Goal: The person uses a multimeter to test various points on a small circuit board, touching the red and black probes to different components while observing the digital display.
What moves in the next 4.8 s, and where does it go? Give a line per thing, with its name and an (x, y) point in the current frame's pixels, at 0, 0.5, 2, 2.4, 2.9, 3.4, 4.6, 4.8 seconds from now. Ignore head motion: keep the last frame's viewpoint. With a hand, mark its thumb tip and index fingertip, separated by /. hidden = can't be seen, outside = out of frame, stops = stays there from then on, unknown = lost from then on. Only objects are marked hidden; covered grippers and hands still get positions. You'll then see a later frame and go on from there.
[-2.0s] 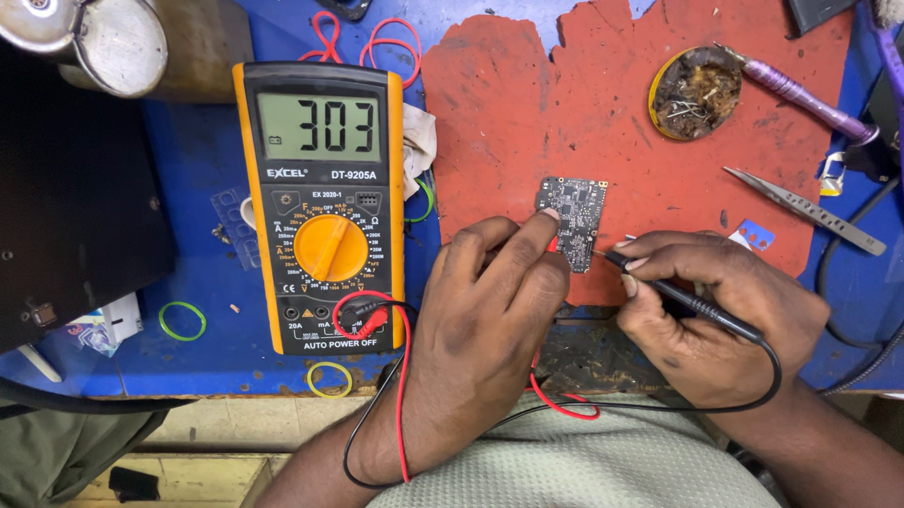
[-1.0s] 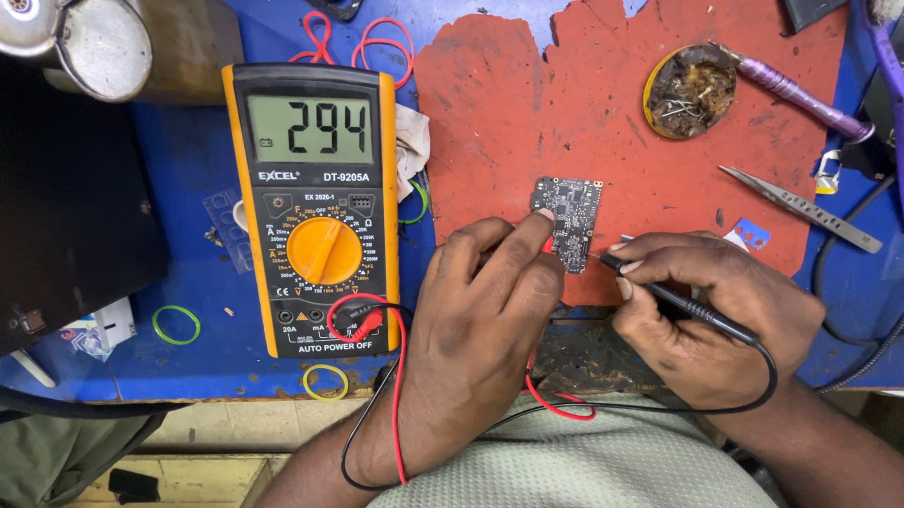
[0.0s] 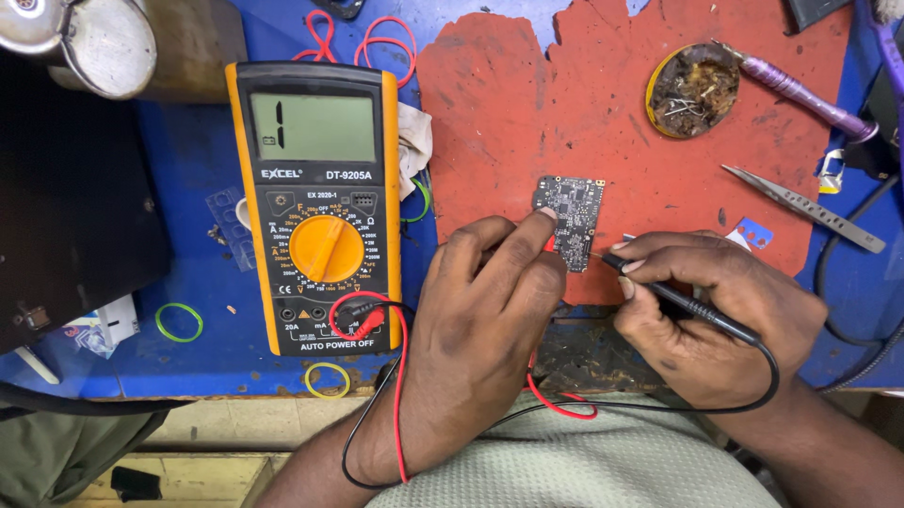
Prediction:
left hand: (537, 306)/(553, 266) (536, 307)/(556, 267) (537, 303)/(552, 264) (532, 306)/(551, 265) (528, 308)/(548, 265) (532, 308)/(547, 265) (539, 276)/(542, 247) (539, 278)/(543, 246)

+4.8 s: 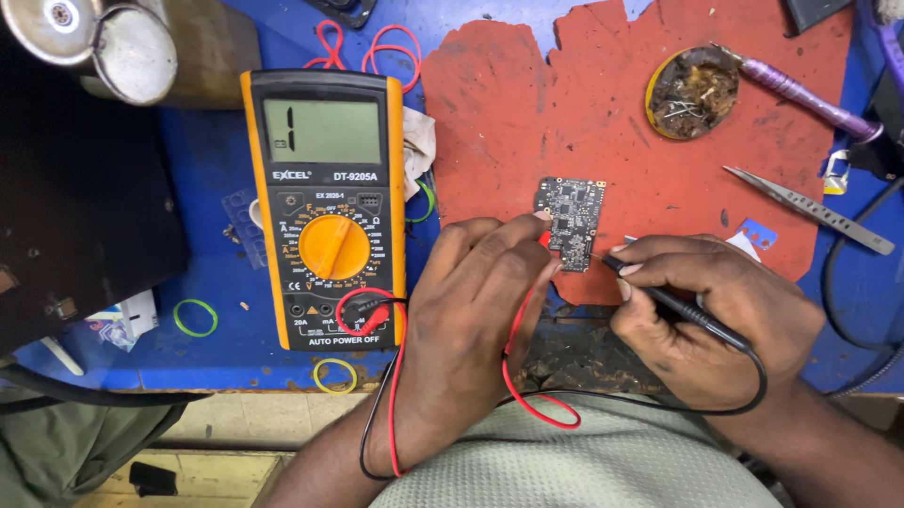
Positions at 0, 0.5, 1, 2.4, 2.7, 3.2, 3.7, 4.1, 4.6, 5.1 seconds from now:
left hand: (543, 279)/(547, 248) (535, 287)/(544, 251) (538, 296)/(549, 253) (534, 300)/(549, 251) (532, 302)/(550, 251) (532, 302)/(550, 251) (534, 302)/(550, 251) (538, 299)/(549, 250) stops
right hand: (614, 285)/(649, 272) (615, 282)/(648, 270) (615, 279)/(648, 264) (628, 273)/(647, 255) (628, 268)/(647, 250) (627, 267)/(647, 250) (618, 274)/(647, 261) stops

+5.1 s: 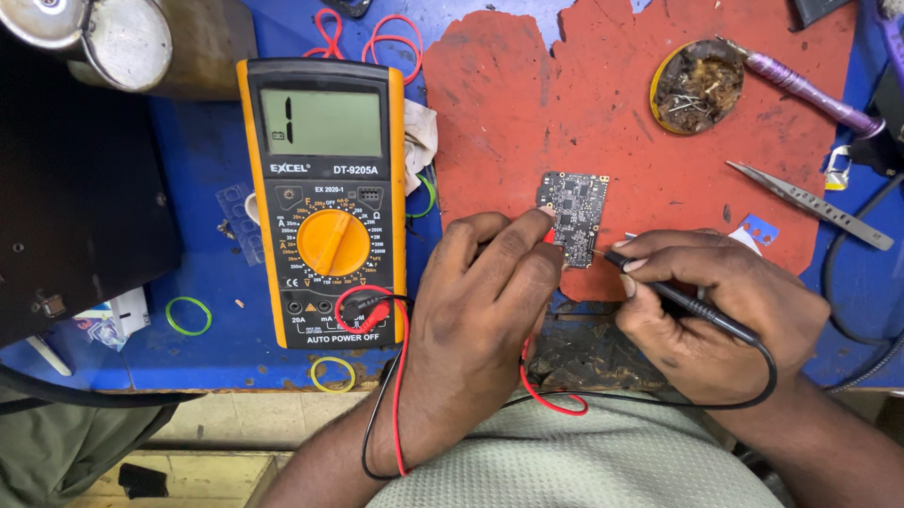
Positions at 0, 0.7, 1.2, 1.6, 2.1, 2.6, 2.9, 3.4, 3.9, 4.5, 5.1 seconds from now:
red multimeter probe: (549, 237) (548, 235) (550, 233) (550, 236) (547, 238) (550, 239) (556, 250) (576, 264) stops
left hand: (538, 300)/(553, 252) (539, 298)/(555, 248) (539, 297)/(556, 247) (539, 298)/(556, 249) (538, 301)/(555, 252) (542, 301)/(555, 254) (544, 307)/(556, 262) (572, 306)/(580, 271) stops

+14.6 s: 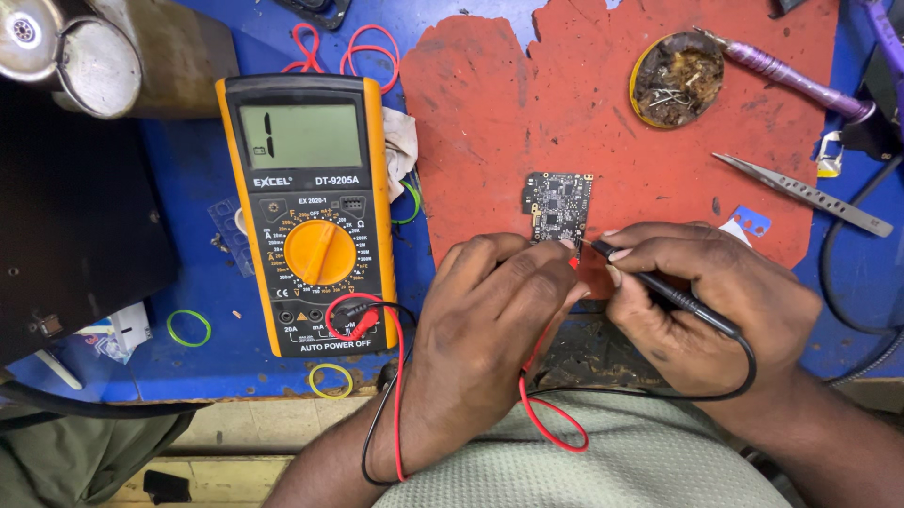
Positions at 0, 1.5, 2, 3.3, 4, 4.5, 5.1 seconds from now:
red multimeter probe: (573, 264) (571, 266) hidden (567, 265) (554, 269) stops

